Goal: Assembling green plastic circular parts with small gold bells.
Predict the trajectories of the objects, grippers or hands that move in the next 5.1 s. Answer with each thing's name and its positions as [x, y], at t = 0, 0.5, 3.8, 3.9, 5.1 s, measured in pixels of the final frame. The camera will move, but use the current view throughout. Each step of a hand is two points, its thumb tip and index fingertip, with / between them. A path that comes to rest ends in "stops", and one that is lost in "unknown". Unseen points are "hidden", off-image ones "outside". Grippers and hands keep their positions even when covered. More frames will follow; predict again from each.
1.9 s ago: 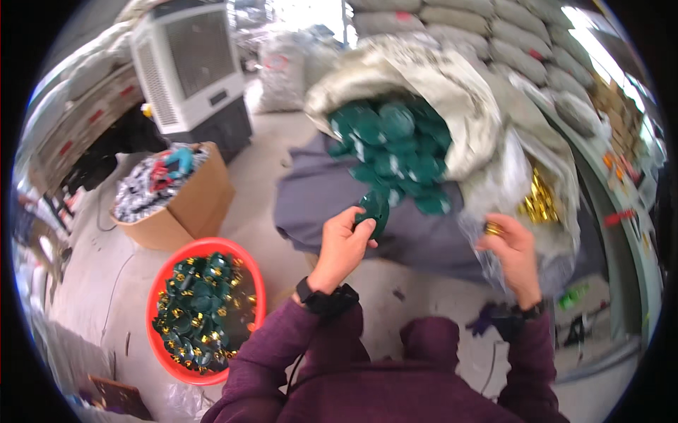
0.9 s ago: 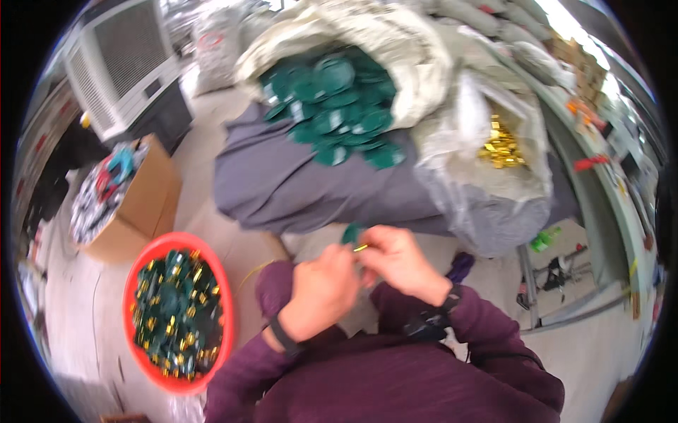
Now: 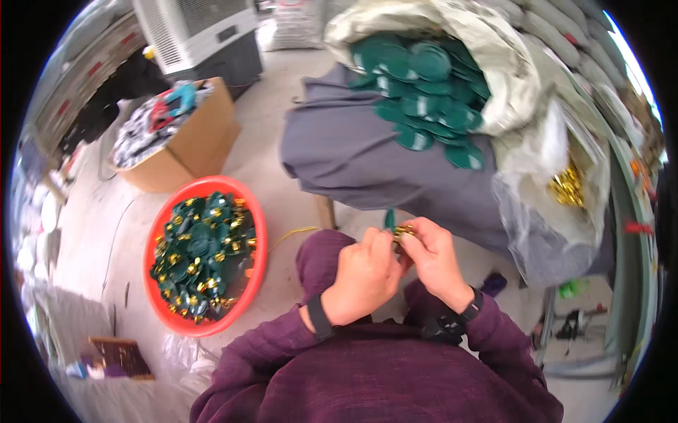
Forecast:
green plastic disc: [390, 223] [40, 287] hidden hidden hidden
small gold bell: [403, 234] [37, 281] hidden hidden hidden
green plastic disc: hidden hidden [412, 258] [411, 261] [399, 279]
small gold bell: hidden hidden [448, 258] [445, 261] [409, 279]
left hand: [392, 257]/[396, 239] [60, 298]/[55, 290] [419, 236]/[415, 245] [420, 239]/[416, 248] [402, 264]/[411, 260]
right hand: [407, 238]/[403, 237] [372, 245]/[362, 240] [449, 269]/[445, 246] [446, 271]/[442, 248] [411, 282]/[407, 287]

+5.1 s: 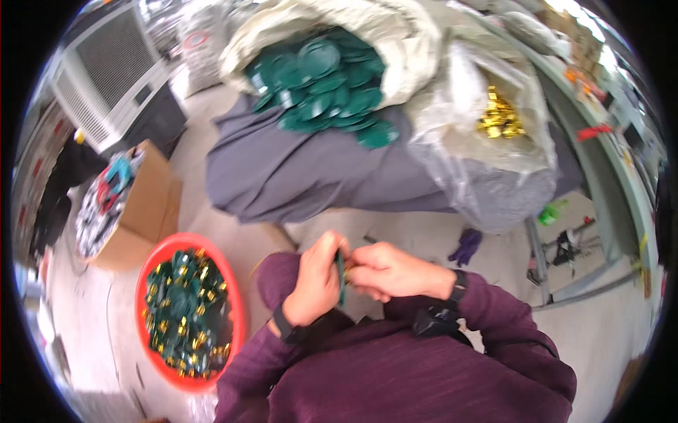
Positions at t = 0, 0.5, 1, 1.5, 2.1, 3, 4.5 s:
green plastic disc: [341, 275] [339, 273] [326, 259] hidden hidden hidden hidden
small gold bell: [349, 271] [351, 274] [332, 257] hidden hidden hidden hidden
left hand: [339, 259]/[344, 253] [354, 257]/[351, 261] [320, 257]/[323, 243] unknown
right hand: [350, 273]/[352, 279] [348, 287]/[354, 267] [334, 264]/[331, 265] [297, 261]/[285, 263] [414, 227]/[404, 214] [495, 141]/[498, 133] [490, 133]/[497, 130]

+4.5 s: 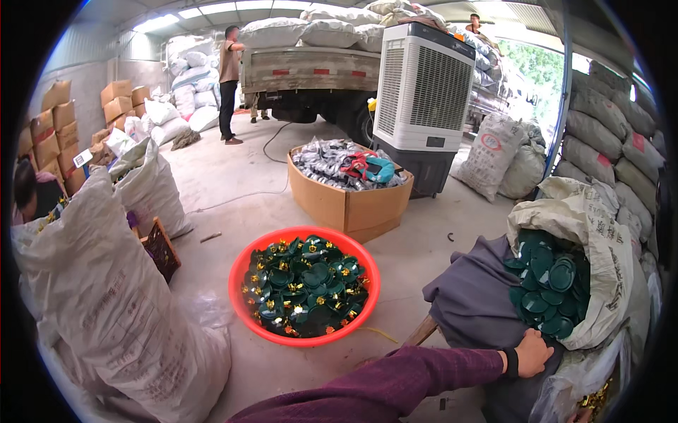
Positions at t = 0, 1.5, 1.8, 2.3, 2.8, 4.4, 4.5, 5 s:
green plastic disc: hidden [495, 387] [488, 389] [453, 333] hidden hidden hidden hidden
small gold bell: hidden [498, 403] [488, 400] [443, 342] hidden hidden hidden hidden
green plastic disc: hidden hidden hidden hidden hidden [489, 357] [490, 366] [484, 390]
small gold bell: hidden hidden hidden hidden hidden hidden [572, 412] [493, 401]
left hand: [537, 367]/[541, 352] [478, 400]/[485, 396] [472, 402]/[475, 396] [433, 335]/[442, 325] [441, 288]/[453, 271] [488, 364]/[493, 357] [488, 374]/[495, 366] [477, 401]/[484, 394]
right hand: [580, 407]/[584, 408] [491, 408]/[502, 395] [486, 403]/[495, 394] [512, 397]/[520, 391] [577, 408]/[586, 399] outside/[573, 418] [561, 417]/[570, 409] [488, 406]/[500, 394]

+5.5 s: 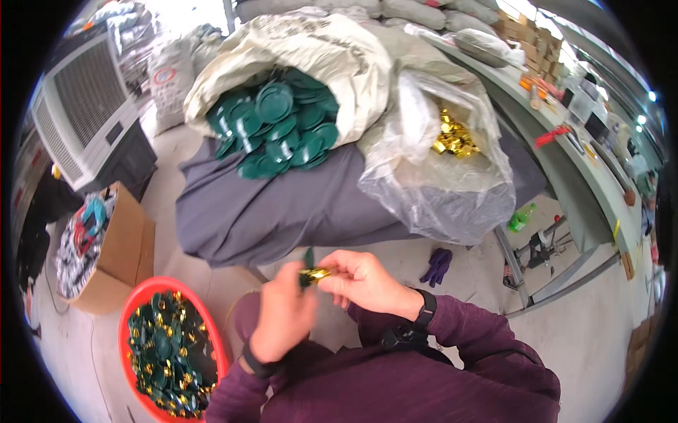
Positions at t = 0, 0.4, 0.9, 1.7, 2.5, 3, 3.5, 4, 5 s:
green plastic disc: [274, 103] [274, 103] [273, 103] hidden [317, 249] [308, 272] [259, 290] hidden hidden
small gold bell: hidden hidden hidden hidden [342, 240] [325, 268] [272, 293] hidden hidden
left hand: [304, 289]/[305, 262] [129, 296]/[108, 278] [262, 122]/[255, 109] [281, 134]/[279, 129] [329, 261]/[335, 248] [315, 287]/[322, 274] [262, 306]/[257, 294] [240, 317]/[240, 310] [279, 310]/[277, 305]
right hand: [322, 283]/[319, 276] [447, 147]/[447, 132] [441, 154]/[442, 145] [439, 142]/[445, 136] [338, 249]/[334, 230] [328, 275]/[317, 260] [293, 294]/[290, 285] [323, 289]/[318, 283] [329, 296]/[323, 289]

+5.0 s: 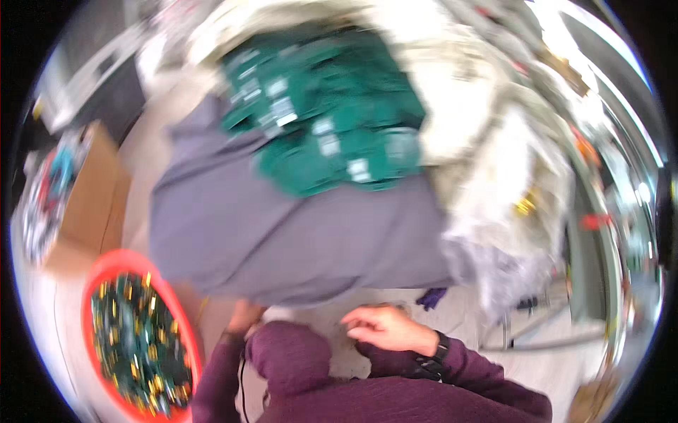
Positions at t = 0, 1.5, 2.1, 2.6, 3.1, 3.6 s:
small gold bell: hidden [273, 338] [307, 282] [410, 215] stops
green plastic disc: hidden hidden hidden hidden [409, 307] [404, 327]
small gold bell: hidden hidden [521, 197] [506, 201] [452, 306] [422, 328]
left hand: [268, 305]/[265, 296] [292, 325]/[290, 311] [326, 262]/[313, 247] [307, 176]/[311, 163] [402, 320]/[406, 315] [405, 344]/[408, 332]

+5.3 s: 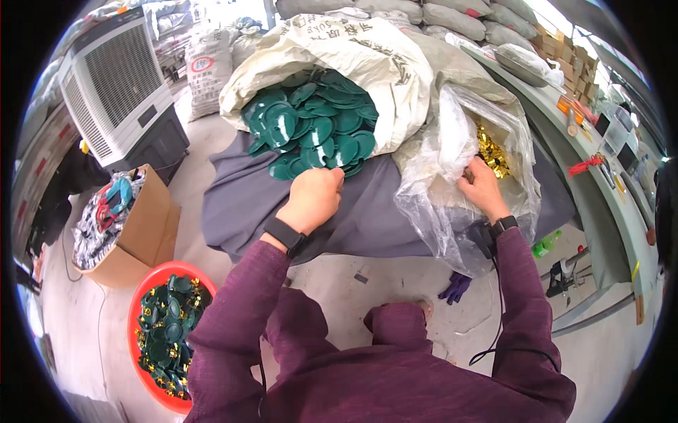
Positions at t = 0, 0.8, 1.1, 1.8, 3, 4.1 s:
small gold bell: hidden [313, 211] [320, 184] [333, 183] stops
green plastic disc: [280, 123] [280, 123] [280, 123] [281, 121] [358, 265] hidden
small gold bell: hidden [459, 198] [445, 196] [469, 233] [377, 264] hidden
left hand: [334, 194]/[331, 189] [321, 217]/[315, 209] [330, 189]/[315, 178] [281, 131]/[265, 118] [363, 289]/[361, 281] [256, 139]/[257, 117]
right hand: [462, 179]/[462, 162] [456, 208]/[454, 186] [443, 206]/[446, 188] [466, 243]/[474, 224] [372, 273]/[370, 263] [457, 180]/[457, 176]

